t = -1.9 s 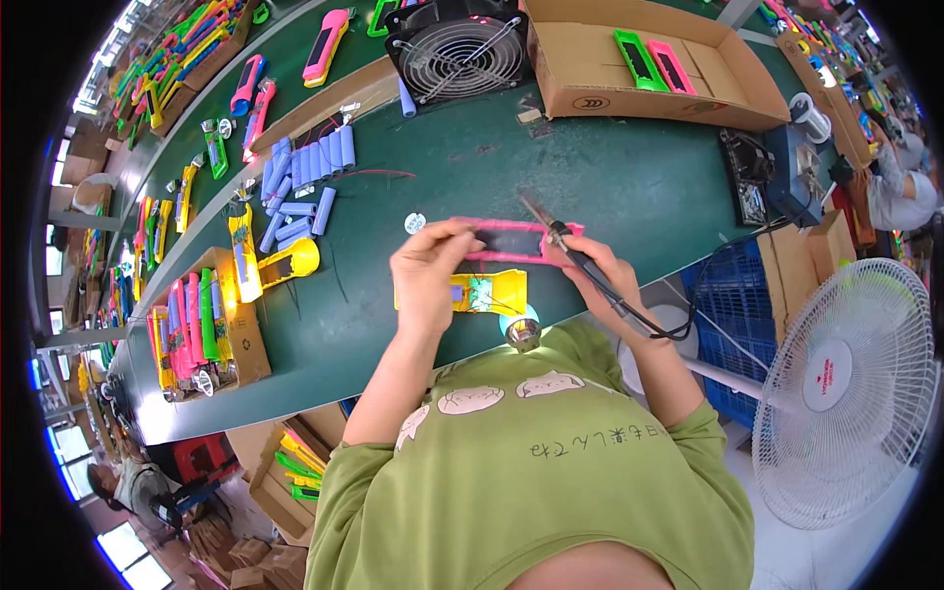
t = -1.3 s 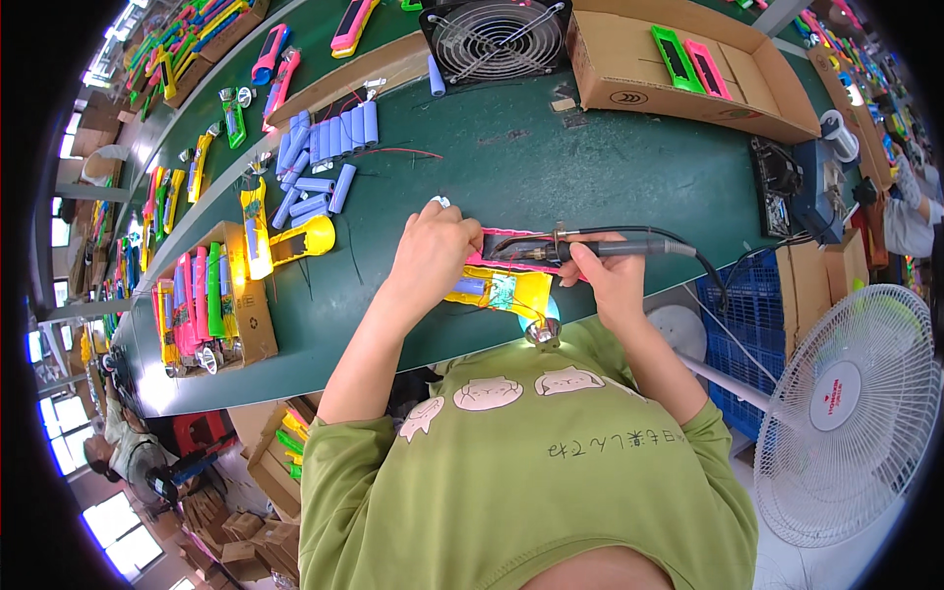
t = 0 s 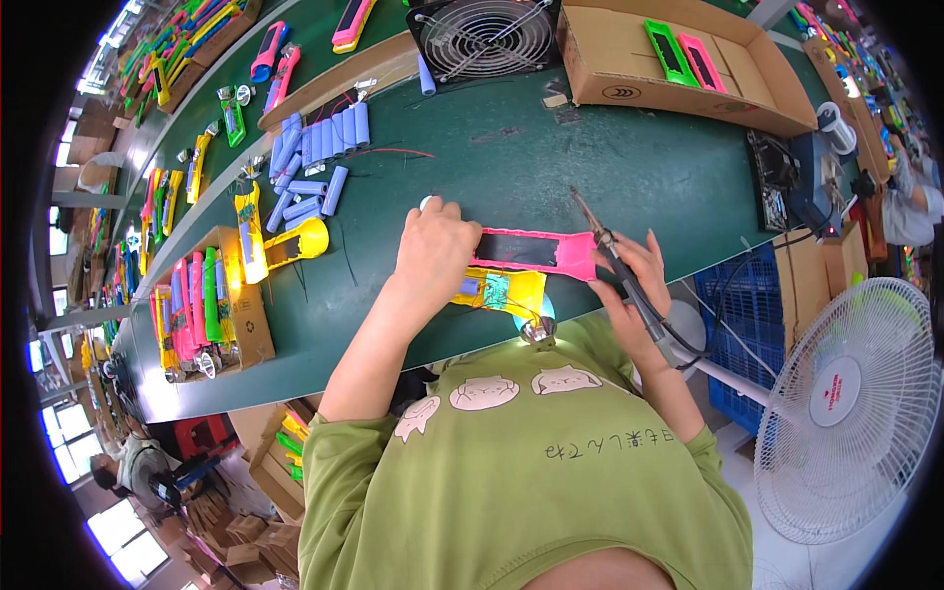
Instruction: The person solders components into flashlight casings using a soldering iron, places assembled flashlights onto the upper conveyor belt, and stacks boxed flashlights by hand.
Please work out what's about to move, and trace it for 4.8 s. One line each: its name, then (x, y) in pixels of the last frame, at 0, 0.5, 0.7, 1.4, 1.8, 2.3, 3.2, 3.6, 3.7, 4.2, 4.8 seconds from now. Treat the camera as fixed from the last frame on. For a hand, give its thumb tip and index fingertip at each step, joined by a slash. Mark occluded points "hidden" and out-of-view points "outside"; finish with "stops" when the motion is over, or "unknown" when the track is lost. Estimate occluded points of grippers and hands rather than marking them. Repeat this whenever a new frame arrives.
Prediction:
soldering iron: (617, 265) (617, 267) (614, 267) (634, 250) (611, 251) (624, 277) (584, 260) (658, 263) (667, 254) (762, 232) (692, 53)
pink flashlight cover: (524, 251) (528, 250) (523, 249) (496, 247) (495, 249) (497, 248) (496, 235) (512, 247) (501, 232) outside (374, 16)
yellow flashlight body: (487, 288) (487, 288) (487, 288) (487, 288) (487, 288) (487, 288) (501, 273) (515, 271) (507, 259) outside (364, 38)
pink flashlight body: (280, 81) (280, 81) (280, 81) (280, 81) (280, 81) (280, 81) (280, 81) (280, 81) (280, 81) (311, 55) (324, 45)
left hand: (459, 245)/(462, 245) (501, 269)/(505, 260) (519, 273)/(523, 265) (498, 248)/(498, 250) (495, 247)/(494, 249) (497, 247)/(497, 249) (453, 298)/(459, 217) (467, 280)/(451, 261) (450, 262)/(427, 244) (353, 26)/(324, 20) (339, 76)/(307, 72)
right hand: (592, 282)/(614, 249) (587, 283)/(605, 242) (581, 281)/(599, 237) (613, 251)/(613, 238) (591, 250)/(591, 239) (597, 280)/(606, 257) (554, 297)/(575, 226) (625, 270)/(650, 238) (648, 261)/(663, 239) (748, 220)/(757, 202) (672, 77)/(699, 41)

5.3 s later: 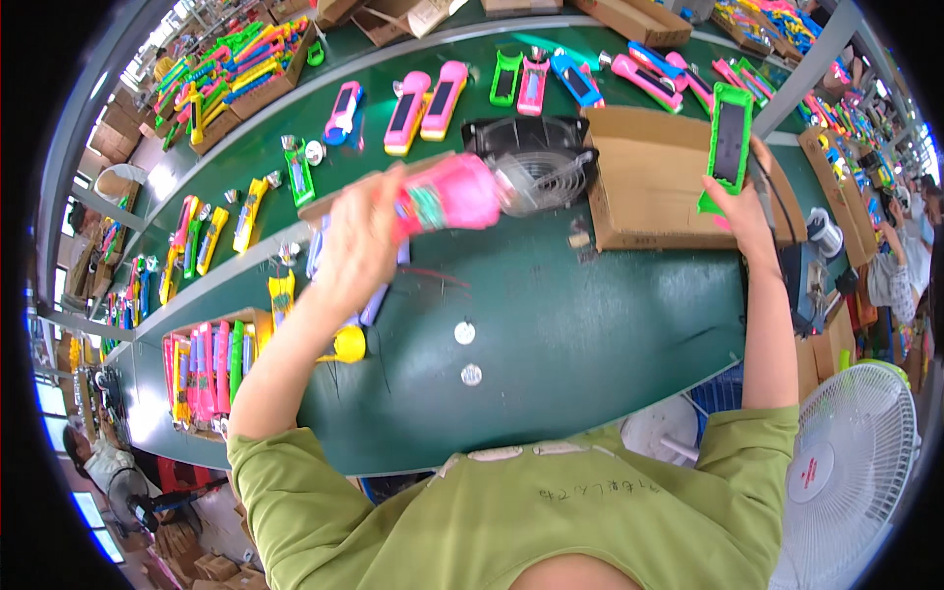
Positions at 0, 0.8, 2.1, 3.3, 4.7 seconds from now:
soldering iron: (689, 249) (650, 388) (585, 371) (590, 373) (612, 402)
pink flashlight body: (435, 199) (485, 422) (505, 431) stops
green flashlight cover: (727, 143) (608, 363) (521, 382) (523, 382) (534, 385)
pink flashlight cover: (679, 250) (630, 322) stops
left hand: (394, 234)/(394, 177) (547, 396)/(558, 380) (481, 376)/(482, 375) stops
right hand: (703, 186)/(740, 139) (633, 384)/(649, 370) (570, 372)/(566, 365) (572, 374)/(569, 368) (591, 401)/(602, 383)

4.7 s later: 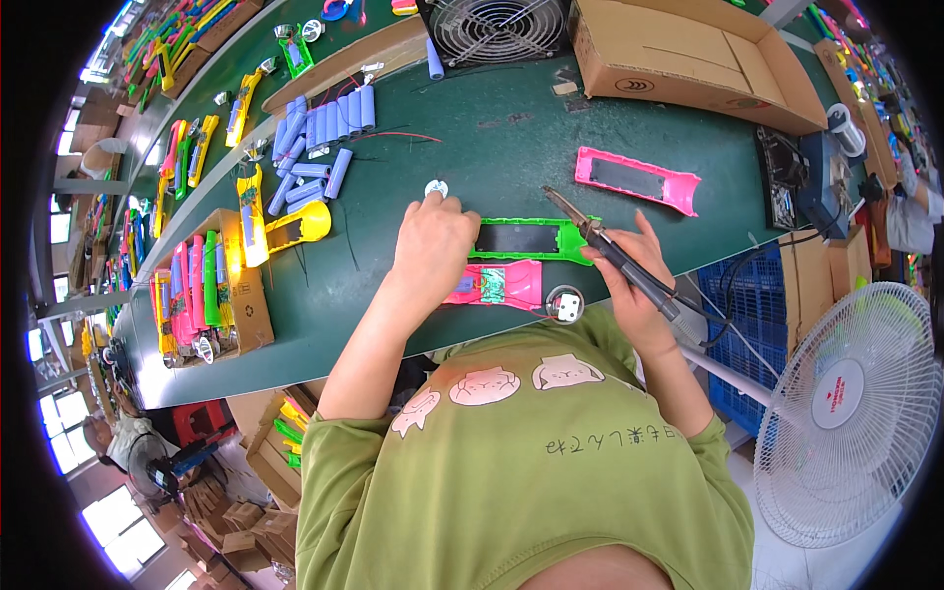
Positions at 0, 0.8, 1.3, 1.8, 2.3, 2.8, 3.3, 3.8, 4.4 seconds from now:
soldering iron: (619, 261) (622, 259) (586, 269) (629, 247) (606, 244) (618, 280) (554, 285) (618, 245) (718, 238)
pink flashlight body: (487, 283) (487, 283) (487, 283) (487, 283) (487, 283) (487, 283) (494, 287) (492, 256) outside
green flashlight cover: (524, 239) (527, 240) (485, 246) (491, 246) (489, 247) (490, 246) (491, 241) (497, 226) outside
left hand: (461, 239)/(460, 238) (519, 285)/(525, 271) (499, 261)/(507, 253) (492, 249)/(490, 248) (491, 250)/(488, 247) (492, 247)/(489, 247) (484, 259)/(483, 233) (448, 275)/(440, 231) (326, 43)/(288, 40)
right hand: (594, 259)/(605, 236) (590, 271)/(606, 221) (560, 276)/(567, 231) (608, 252)/(607, 234) (587, 248)/(587, 234) (588, 287)/(597, 258) (531, 313)/(541, 247) (585, 270)/(604, 218) (706, 215)/(708, 202)

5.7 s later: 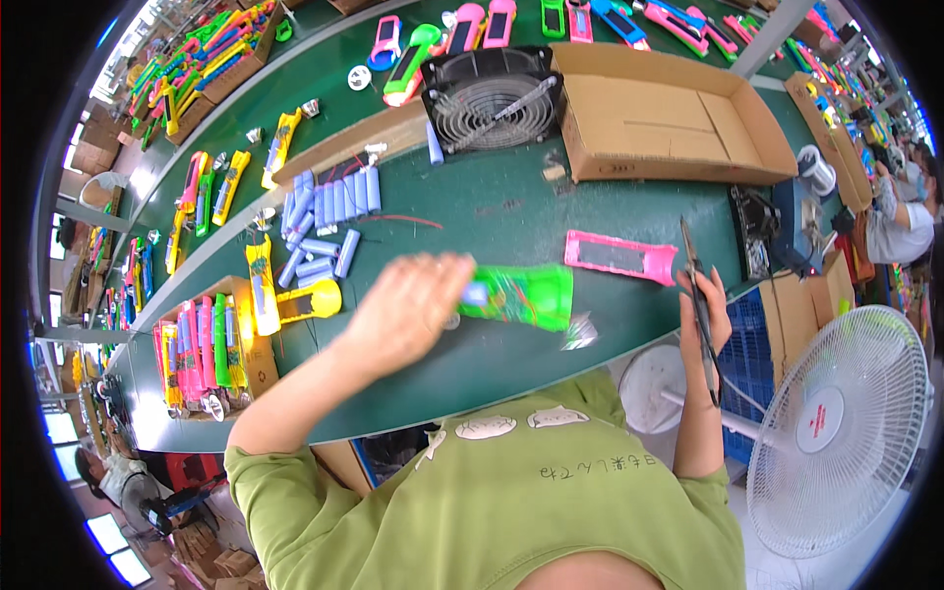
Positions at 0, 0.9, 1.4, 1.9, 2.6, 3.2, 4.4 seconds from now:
soldering iron: (701, 313) (624, 337) (612, 343) (587, 309) (594, 314) (612, 334) (626, 347)
pink flashlight cover: (619, 257) (557, 296) (527, 318) (522, 315) (522, 315) (536, 320) (501, 311)
green flashlight body: (501, 294) (509, 351) stops
left hand: (433, 299)/(458, 255) (512, 307)/(518, 295) (472, 307)/(476, 305) (475, 309)/(475, 309) (472, 306)/(474, 307) (479, 315)/(481, 312) (512, 319)/(517, 314)
right hand: (685, 293)/(696, 275) (607, 317)/(615, 302) (585, 346)/(595, 323) (571, 308)/(568, 301) (576, 315)/(574, 305) (582, 346)/(600, 305) (590, 343)/(603, 317)

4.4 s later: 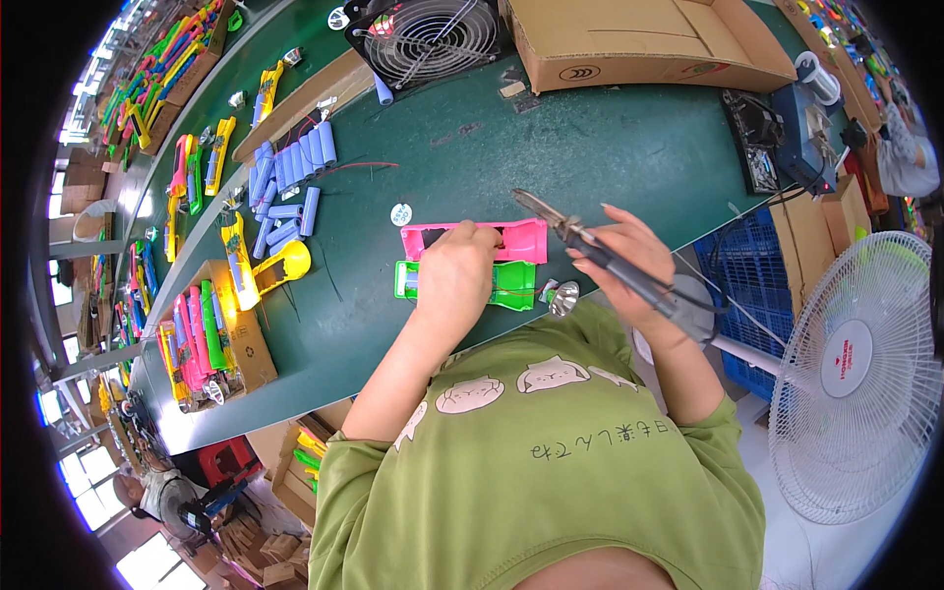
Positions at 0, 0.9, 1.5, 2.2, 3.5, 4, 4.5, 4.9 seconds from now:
soldering iron: (617, 267) (606, 234) (622, 266) (553, 256) (814, 236) (825, 173) (807, 155) (801, 163)
pink flashlight cover: (475, 242) (479, 239) (478, 235) (476, 230) (302, 6) (351, 5) stops
green flashlight body: (487, 283) (487, 283) (487, 283) (475, 269) (318, 11) (349, 28) stops
right hand: (575, 266)/(584, 234) (580, 242)/(582, 223) (586, 270)/(592, 247) (535, 291)/(537, 222) (802, 219)/(806, 209) (825, 171)/(826, 166) (782, 138)/(780, 131) (732, 176)/(729, 161)

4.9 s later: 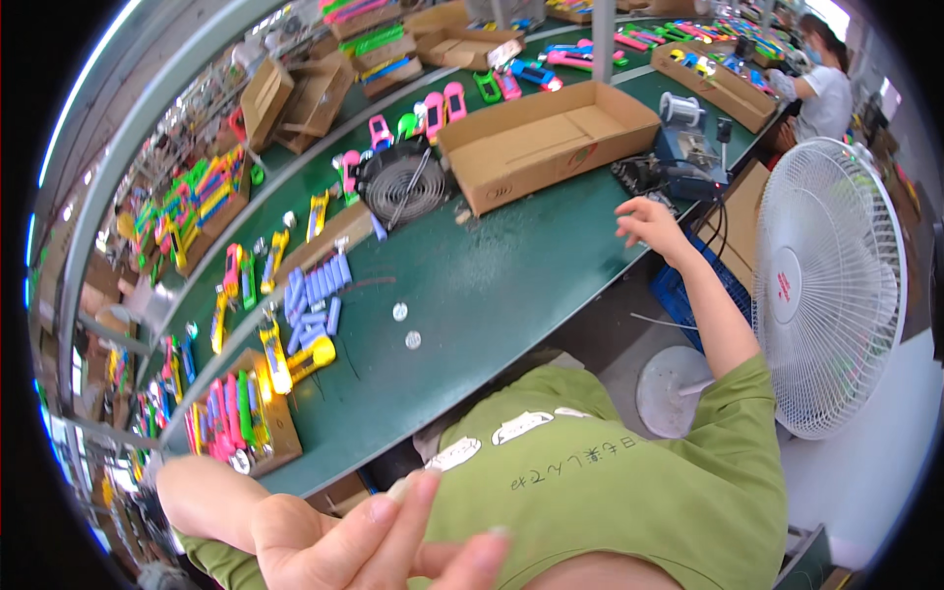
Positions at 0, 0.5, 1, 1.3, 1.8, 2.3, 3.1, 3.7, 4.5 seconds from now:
shallow cardboard box: (543, 142) (542, 137) (530, 102) (485, 49) (285, 95) (233, 116) (199, 150) stops
shallow cardboard box: (314, 103) (314, 103) (314, 103) (314, 103) (314, 103) (314, 103) (294, 102) (288, 121) (292, 114)
left hand: (461, 582)/outside (381, 310)/(397, 279) (355, 248)/(350, 237) (346, 263)/(345, 253) (361, 330)/(356, 321) (343, 365)/(341, 358) (352, 376)/(346, 371) (295, 330)/(288, 316) (308, 73)/(305, 90)
right hand: (622, 218)/(621, 210) (471, 221)/(484, 175) (505, 160)/(517, 131) (525, 39)/(527, 20) (357, 84)/(352, 72) (295, 69)/(288, 57) (310, 99)/(336, 104) (359, 107)/(367, 112) (534, 138)/(540, 128)

